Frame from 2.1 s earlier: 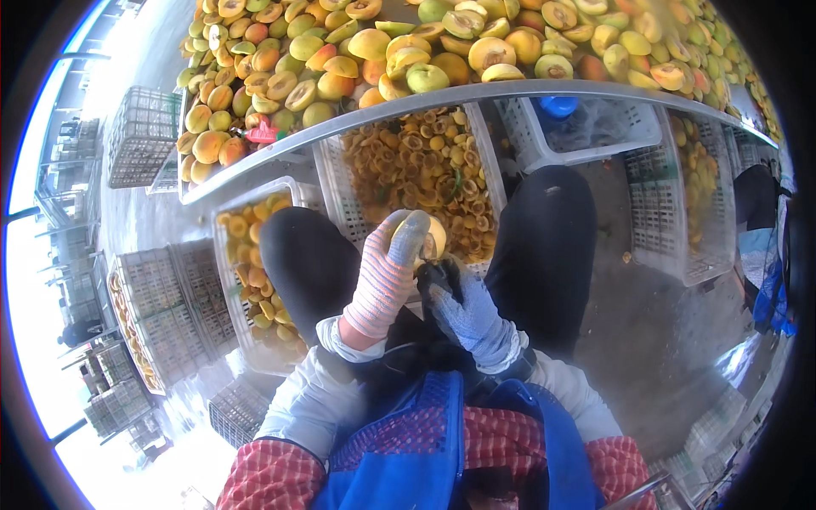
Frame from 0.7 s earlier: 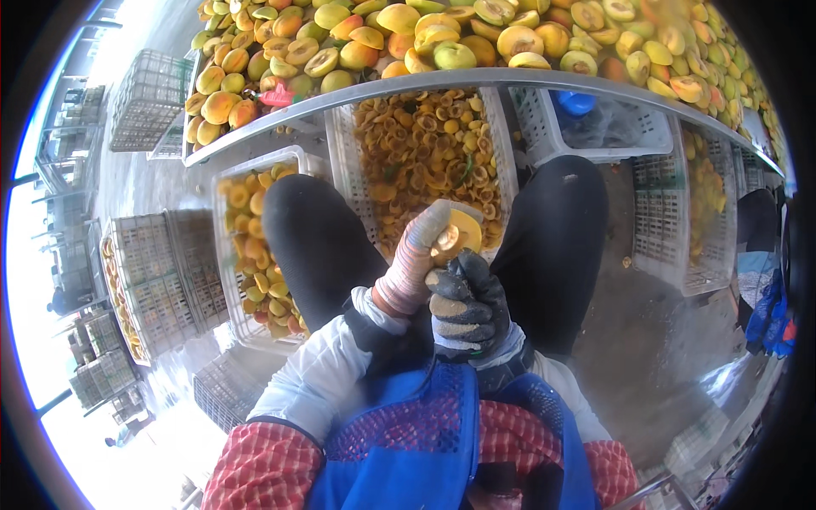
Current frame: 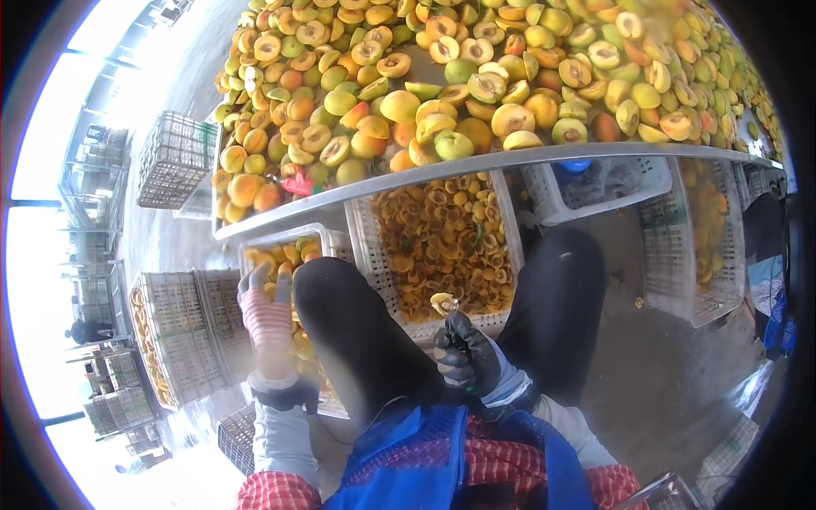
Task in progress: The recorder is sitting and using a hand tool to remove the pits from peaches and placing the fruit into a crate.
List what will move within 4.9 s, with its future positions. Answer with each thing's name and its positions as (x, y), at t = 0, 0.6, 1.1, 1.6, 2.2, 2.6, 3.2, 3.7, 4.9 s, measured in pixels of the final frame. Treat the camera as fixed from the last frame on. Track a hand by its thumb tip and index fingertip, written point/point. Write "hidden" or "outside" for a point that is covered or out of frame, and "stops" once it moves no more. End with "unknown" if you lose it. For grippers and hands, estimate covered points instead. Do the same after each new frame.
metal pitting tool with dark handle: (453, 319) (466, 291) (431, 302) (442, 318) (446, 328) (447, 330) (447, 330) (452, 331) (510, 281)
orange-red peach half: (367, 144) (362, 143) (415, 265) (443, 290) (453, 302) (451, 304) (452, 304) (451, 302) (419, 306)
left hand: (285, 277)/(269, 267) (380, 152)/(350, 127) (385, 248)/(417, 252) (426, 275)/(440, 275) (445, 279)/(452, 295) (446, 284)/(453, 295) (441, 285)/(457, 297) (442, 288)/(452, 292) (426, 296)/(430, 286)
right hand: (464, 317)/(446, 341) (465, 297)/(453, 318) (434, 324)/(427, 307) (436, 334)/(443, 316) (443, 344)/(439, 332) (443, 343)/(439, 337) (445, 345)/(441, 334) (443, 344)/(443, 324) (485, 299)/(492, 288)

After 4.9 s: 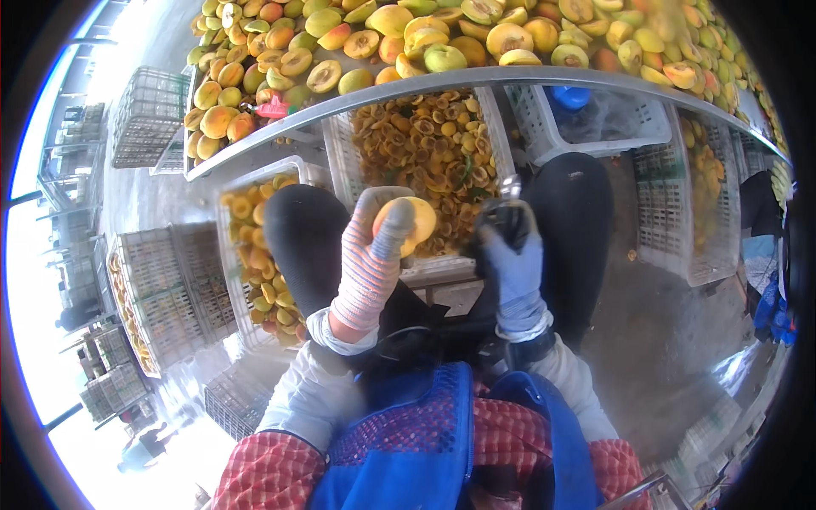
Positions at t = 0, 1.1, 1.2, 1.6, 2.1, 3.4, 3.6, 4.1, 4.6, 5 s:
metal pitting tool with dark handle: (509, 204) (433, 261) (433, 263) (442, 250) (446, 256) (453, 250) (447, 249) (459, 223) (470, 209) (445, 230)
orange-red peach half: (407, 222) (432, 230) (433, 231) (438, 217) (448, 218) (256, 256) hidden hidden hidden hidden
yellow-orange peach half: (411, 66) (411, 66) (411, 66) (411, 66) (411, 66) (411, 66) (411, 66) (420, 75) (418, 61) (444, 196)
left hand: (416, 211)/(419, 205) (427, 206)/(443, 210) (428, 209)/(443, 212) (417, 201)/(435, 195) (430, 205)/(444, 198) (247, 245)/(256, 232) (248, 240)/(239, 237) (426, 67)/(398, 65) (423, 74)/(410, 53) (416, 171)/(446, 181)
right hand: (481, 223)/(489, 212) (432, 274)/(434, 256) (428, 279)/(429, 261) (434, 277)/(440, 252) (437, 274)/(434, 249) (467, 238)/(444, 266) (458, 242)/(436, 270) (464, 221)/(444, 251) (450, 237)/(450, 229) (440, 245)/(448, 222)

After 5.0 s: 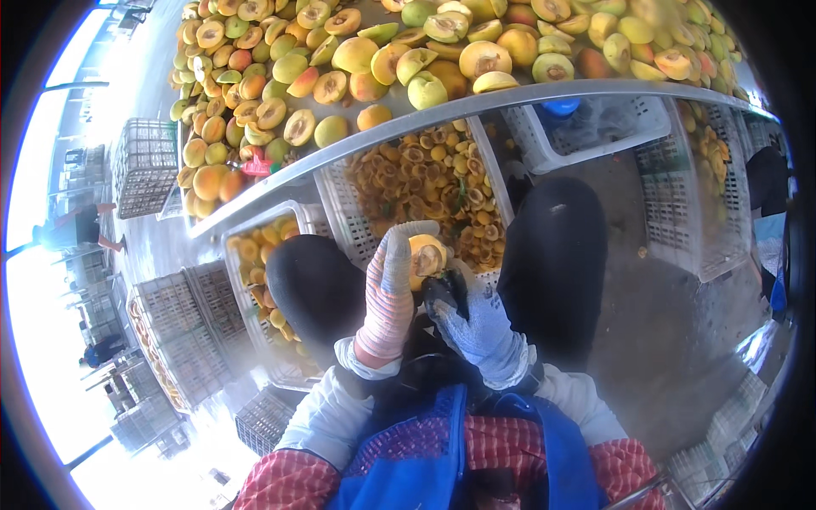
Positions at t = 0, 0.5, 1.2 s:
metal pitting tool with dark handle: (433, 280) (439, 297) (459, 288)
yellow-orange peach half: (425, 258) (438, 275) (398, 286)
left hand: (394, 234)/(430, 230) (410, 248)/(438, 244) (366, 249)/(408, 256)
right hand: (429, 298)/(437, 271) (433, 315)/(443, 283) (473, 276)/(458, 317)

